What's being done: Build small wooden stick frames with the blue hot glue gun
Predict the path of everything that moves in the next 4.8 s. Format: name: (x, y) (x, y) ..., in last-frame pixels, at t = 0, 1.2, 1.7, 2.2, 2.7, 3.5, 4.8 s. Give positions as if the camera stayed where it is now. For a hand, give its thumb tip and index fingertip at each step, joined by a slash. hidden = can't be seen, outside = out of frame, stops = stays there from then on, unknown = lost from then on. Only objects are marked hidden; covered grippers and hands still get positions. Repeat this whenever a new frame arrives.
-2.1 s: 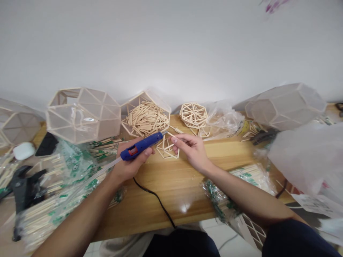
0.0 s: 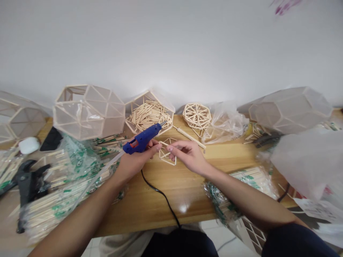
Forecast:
blue hot glue gun: (141, 141) (136, 138) (137, 138) (137, 137) (136, 138) (136, 136) (143, 138)
small diamond-shaped wooden stick frame: (168, 150) (166, 144) (166, 141) (166, 140) (166, 140) (171, 142) (175, 143)
left hand: (162, 144)/(150, 148) (157, 139)/(147, 144) (158, 141)/(147, 144) (157, 141)/(147, 144) (158, 141)/(148, 144) (144, 134)/(146, 147) (154, 137)/(150, 150)
right hand: (166, 148)/(167, 155) (172, 141)/(172, 141) (174, 139)/(173, 137) (173, 140)/(171, 138) stops

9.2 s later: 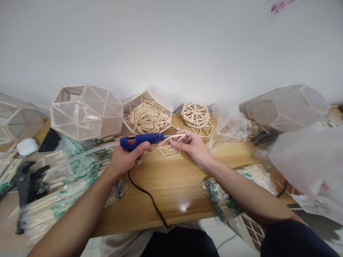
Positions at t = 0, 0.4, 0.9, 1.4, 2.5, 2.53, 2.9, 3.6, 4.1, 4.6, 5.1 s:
small diamond-shaped wooden stick frame: (173, 141) (173, 141) (172, 142) (171, 143) (172, 143) (172, 143) (172, 143) (172, 142) (172, 142) (171, 141) (167, 149)
left hand: (149, 142)/(149, 150) (149, 143)/(149, 151) (150, 143)/(148, 149) (150, 146)/(148, 147) (151, 146)/(148, 146) (150, 146)/(148, 146) (150, 146)/(147, 147) (151, 146)/(146, 149) (150, 144)/(146, 147) (148, 137)/(145, 141) (163, 145)/(150, 146)
right hand: (170, 143)/(173, 139) (170, 144)/(174, 140) (170, 145)/(172, 140) (170, 146)/(171, 137) (171, 146)/(171, 138) (171, 146)/(171, 138) (170, 146)/(172, 138) (171, 145)/(172, 138) (171, 145)/(174, 138) (174, 145)/(169, 146) (173, 152)/(162, 158)

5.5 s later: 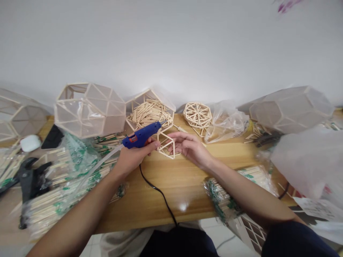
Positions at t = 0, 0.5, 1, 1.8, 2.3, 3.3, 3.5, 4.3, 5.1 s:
small diamond-shaped wooden stick frame: (167, 144) (170, 141) (178, 134) (178, 136) (179, 136) (178, 136) (178, 136) (178, 136) (177, 140)
left hand: (161, 143)/(149, 144) (153, 135)/(152, 141) (152, 137)/(149, 149) (152, 138)/(148, 151) (153, 139)/(148, 151) (153, 140)/(148, 152) (154, 140)/(148, 152) (151, 138)/(149, 150) (150, 140)/(148, 152)
right hand: (177, 147)/(168, 138) (169, 142)/(169, 142) (177, 135)/(177, 134) (176, 136)/(176, 136) (176, 136)/(176, 136) (176, 135)/(177, 136) (177, 136)/(177, 135) (177, 136)/(177, 137) (176, 141)/(176, 138)

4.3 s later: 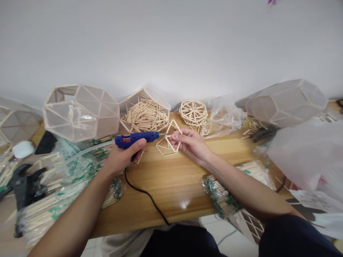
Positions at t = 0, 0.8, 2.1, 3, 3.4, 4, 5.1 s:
blue hot glue gun: (136, 139) (136, 141) (137, 142) (148, 147) stops
left hand: (146, 139)/(145, 151) (145, 141)/(144, 153) (145, 142)/(144, 155) (159, 148)/(147, 154) stops

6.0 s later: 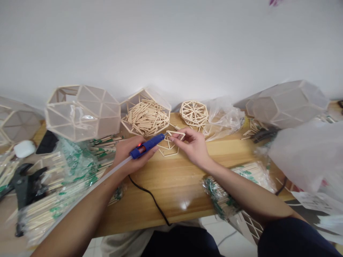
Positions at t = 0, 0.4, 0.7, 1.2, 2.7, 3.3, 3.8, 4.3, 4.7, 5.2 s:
blue hot glue gun: (147, 146) (146, 146) (147, 147) (145, 146) (140, 144) (139, 143) (140, 145) (145, 152) (134, 136) (146, 142)
small diamond-shaped wooden stick frame: (175, 138) (175, 138) (175, 138) (175, 138) (172, 140) (170, 141) (170, 141) (172, 141) (168, 146) (164, 161)
left hand: (157, 146)/(146, 153) (156, 146)/(145, 153) (157, 146)/(146, 152) (155, 145)/(145, 151) (150, 144)/(146, 149) (148, 144)/(145, 148) (149, 146)/(145, 150) (156, 153)/(150, 155) (148, 137)/(146, 138) (163, 150)/(160, 144)
right hand: (170, 138)/(172, 137) (169, 138)/(171, 134) (169, 138)/(170, 134) (169, 138)/(169, 134) (168, 141)/(168, 137) (169, 143)/(168, 138) (168, 143)/(168, 139) (169, 141)/(169, 138) (163, 147)/(163, 147) (158, 165)/(157, 164)

